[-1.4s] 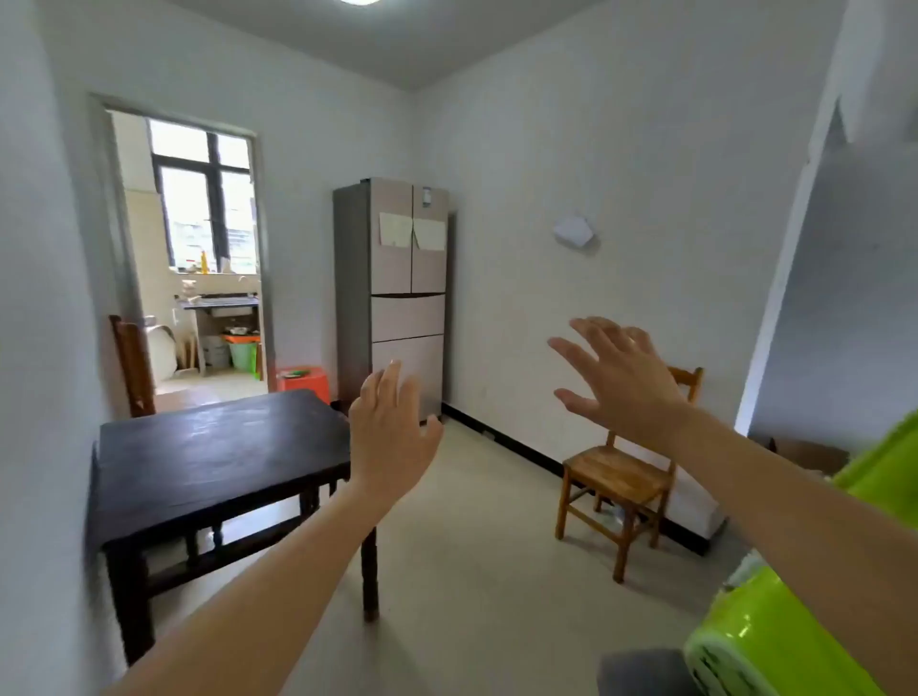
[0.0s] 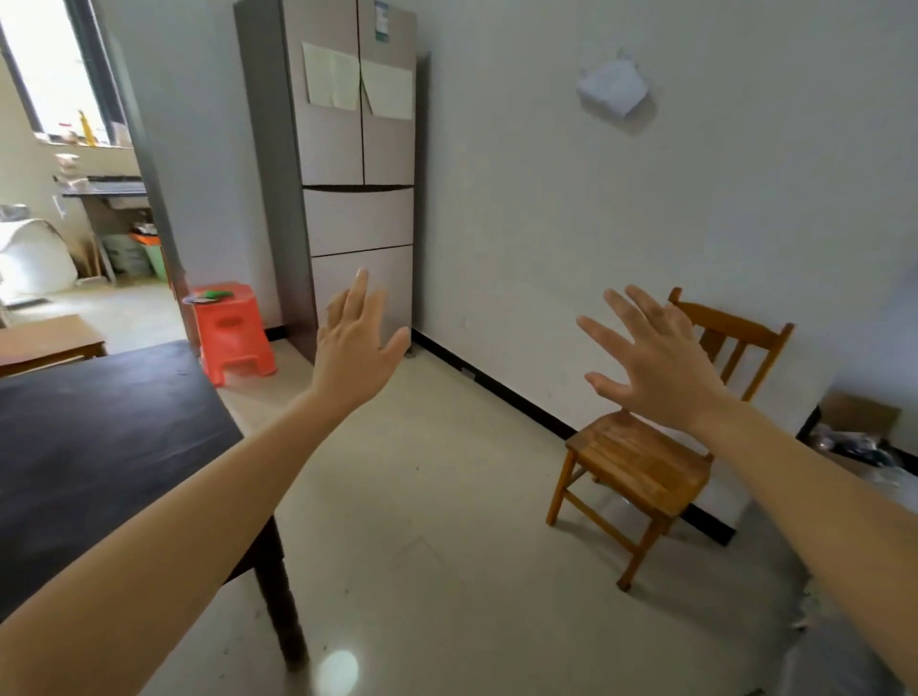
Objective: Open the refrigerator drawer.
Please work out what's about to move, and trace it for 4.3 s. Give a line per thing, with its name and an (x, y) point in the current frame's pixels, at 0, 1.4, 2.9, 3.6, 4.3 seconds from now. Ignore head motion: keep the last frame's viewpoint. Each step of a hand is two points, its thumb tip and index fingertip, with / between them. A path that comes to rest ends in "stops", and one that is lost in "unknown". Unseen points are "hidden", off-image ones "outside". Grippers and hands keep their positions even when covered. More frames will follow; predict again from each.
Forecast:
left hand: (401, 326)/(383, 285) (451, 251)/(439, 238) (349, 206)/(343, 204) (308, 214)/(305, 215) (313, 204)/(304, 202)
right hand: (585, 373)/(582, 318) (529, 255)/(523, 230) (399, 222)/(390, 206) (352, 214)/(346, 203) (327, 202)/(326, 193)

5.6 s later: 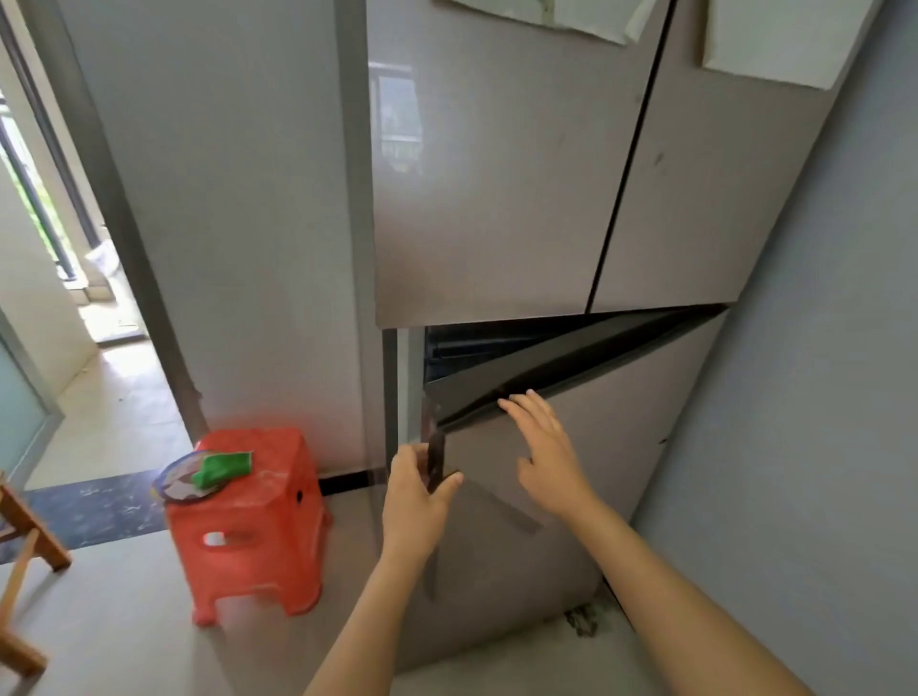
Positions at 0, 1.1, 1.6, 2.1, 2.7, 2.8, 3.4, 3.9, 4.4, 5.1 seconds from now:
middle refrigerator door: (574, 431) (755, 554) (792, 540) (841, 517) (848, 496) (854, 502) (878, 502) (724, 448) stops
left hand: (462, 473)/(439, 452) (847, 630)/outside outside outside outside outside (828, 512)/(819, 438) (630, 582)/(584, 519) (491, 503)/(462, 486) (486, 408)/(493, 404)
right hand: (528, 447)/(501, 390) outside outside outside outside outside outside (858, 574)/(858, 524) (653, 462)/(648, 434) (602, 392)/(592, 398)

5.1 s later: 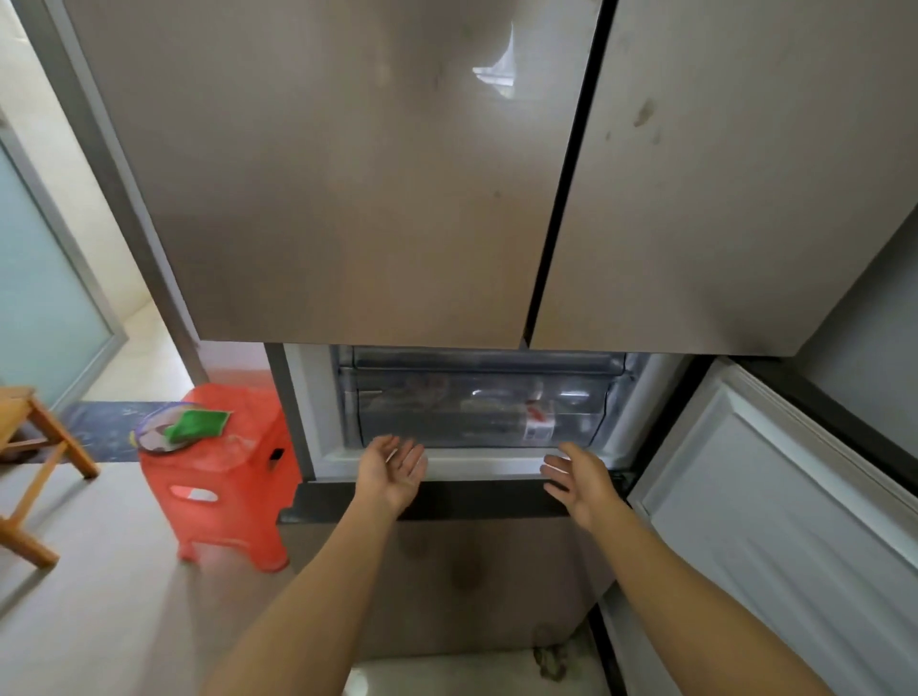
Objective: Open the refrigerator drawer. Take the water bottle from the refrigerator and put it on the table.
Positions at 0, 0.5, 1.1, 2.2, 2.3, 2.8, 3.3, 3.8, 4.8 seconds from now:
clear plastic refrigerator drawer: (478, 410) (481, 410) (482, 412) (493, 451) (494, 463) (498, 532) (505, 550) (496, 550) (496, 550)
left hand: (396, 439)/(409, 434) (399, 390)/(402, 389) (402, 379)/(407, 380) (397, 440)/(406, 443) (389, 453)/(404, 452) (377, 535)/(397, 556) (402, 600)/(409, 601) (386, 591)/(401, 594) (486, 549)/(474, 512)
right hand: (559, 445)/(551, 446) (556, 387)/(552, 387) (566, 375)/(552, 379) (582, 446)/(578, 447) (585, 465)/(579, 464) (616, 552)/(611, 560) (642, 593)/(617, 581) (664, 594)/(648, 603) (663, 535)/(648, 516)

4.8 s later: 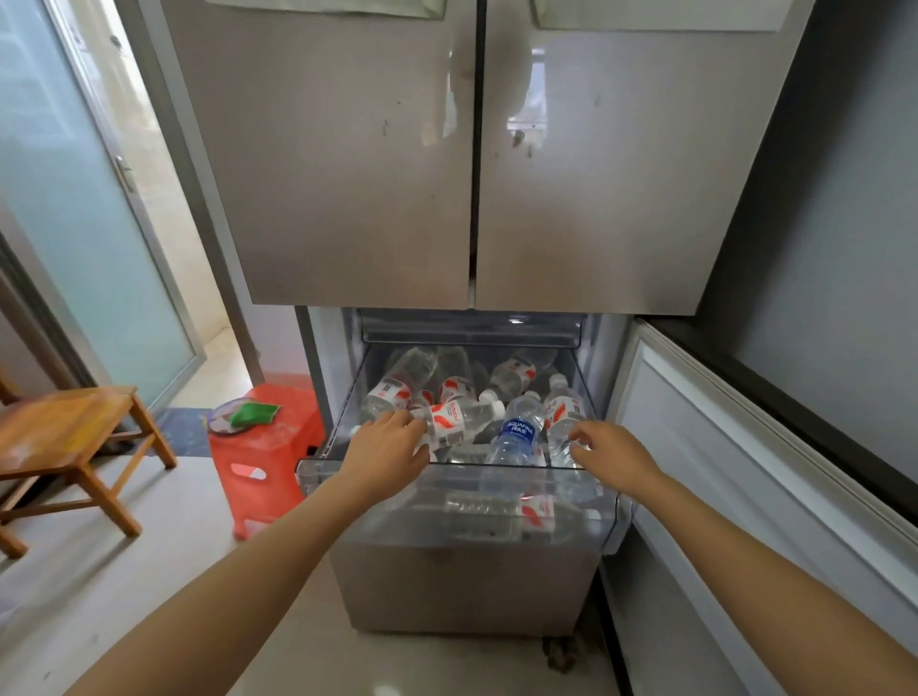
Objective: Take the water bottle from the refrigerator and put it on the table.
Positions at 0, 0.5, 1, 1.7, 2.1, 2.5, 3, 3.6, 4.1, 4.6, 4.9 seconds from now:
water bottle with red and white label: (435, 423) (429, 428) (437, 424) (384, 391) (383, 390) (373, 392) (383, 392) (458, 349) (511, 433) outside outside
water bottle with blue label: (518, 432) (518, 432) (508, 430) (516, 434) (492, 393) (494, 397) (517, 403) (558, 357) (681, 457) (692, 671) outside
left hand: (429, 438)/(427, 420) (451, 433)/(452, 396) (457, 437)/(463, 388) (404, 399)/(382, 352) (402, 398)/(378, 344) (393, 380)/(366, 348) (403, 379)/(380, 346) (479, 338)/(458, 293) (548, 419)/(501, 363) (444, 687)/(345, 627) outside
right hand: (569, 442)/(564, 433) (520, 427)/(525, 422) (499, 426)/(527, 409) (495, 431)/(524, 405) (487, 415)/(522, 341) (496, 416)/(529, 345) (509, 417)/(549, 365) (571, 366)/(615, 299) (646, 448)/(727, 369) (618, 619)/(671, 487) outside/(469, 597)

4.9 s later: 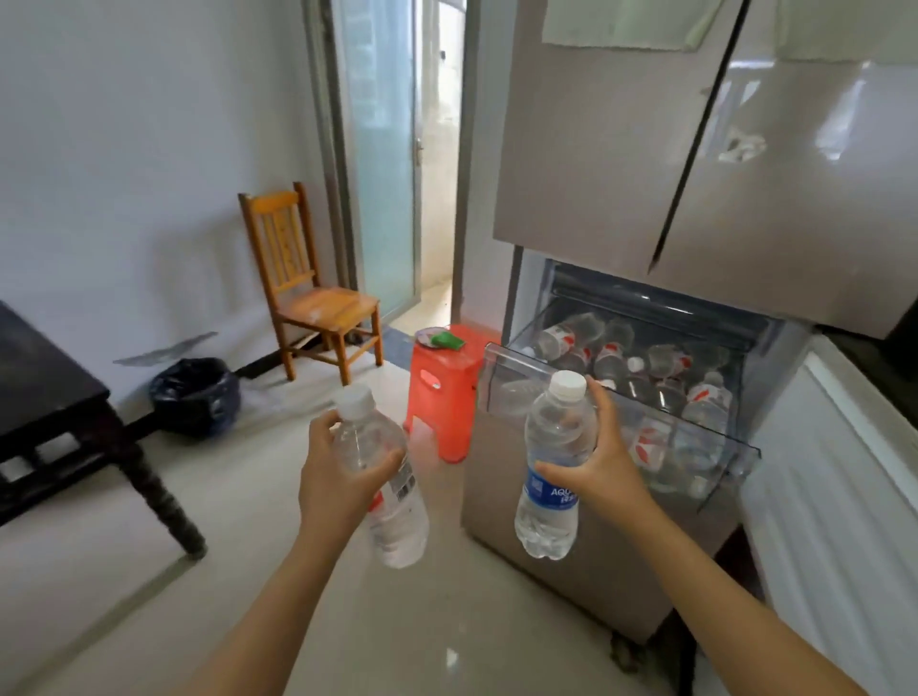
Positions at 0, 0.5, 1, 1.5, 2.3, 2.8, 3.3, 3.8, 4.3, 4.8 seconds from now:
water bottle with red and white label: (380, 478) outside hidden hidden hidden hidden outside outside outside outside
water bottle with blue label: (555, 466) outside outside hidden hidden outside outside outside outside outside
left hand: (408, 448)/(354, 412) outside unknown
right hand: (530, 467)/(575, 376) outside unknown

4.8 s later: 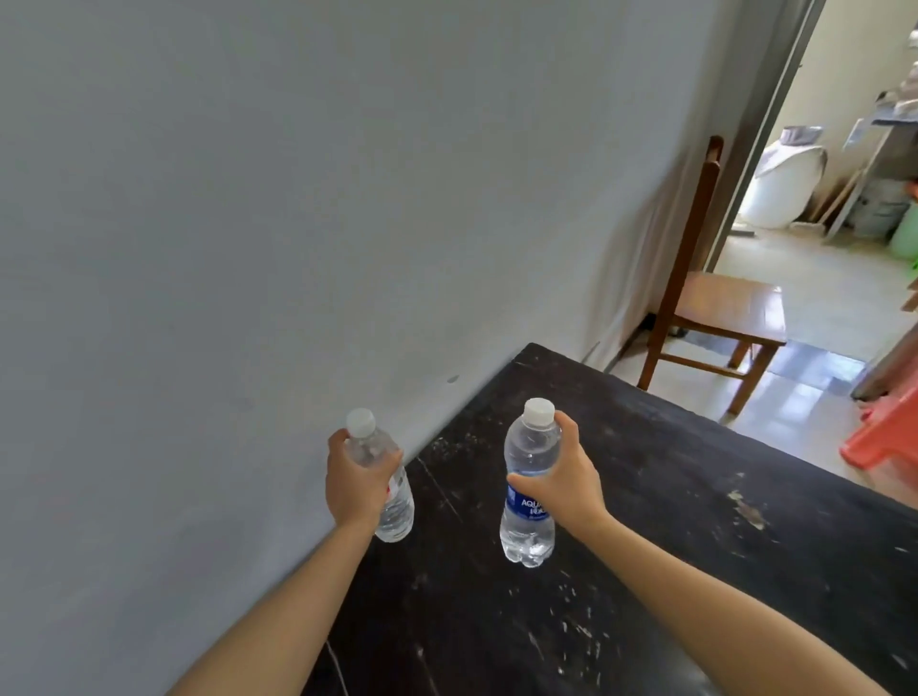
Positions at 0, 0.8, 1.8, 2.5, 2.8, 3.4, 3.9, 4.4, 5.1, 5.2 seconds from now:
water bottle with red and white label: (380, 478) (372, 482) (365, 497) (365, 497) (365, 497) hidden hidden hidden hidden hidden
water bottle with blue label: (531, 484) (430, 438) (430, 446) (430, 446) (430, 446) hidden hidden hidden hidden hidden
left hand: (398, 446)/(358, 433) (394, 465)/(352, 442) (419, 530)/(399, 471) outside/(554, 630) outside unknown
right hand: (506, 473)/(545, 411) (405, 439)/(433, 385) (543, 563)/(544, 471) outside unknown

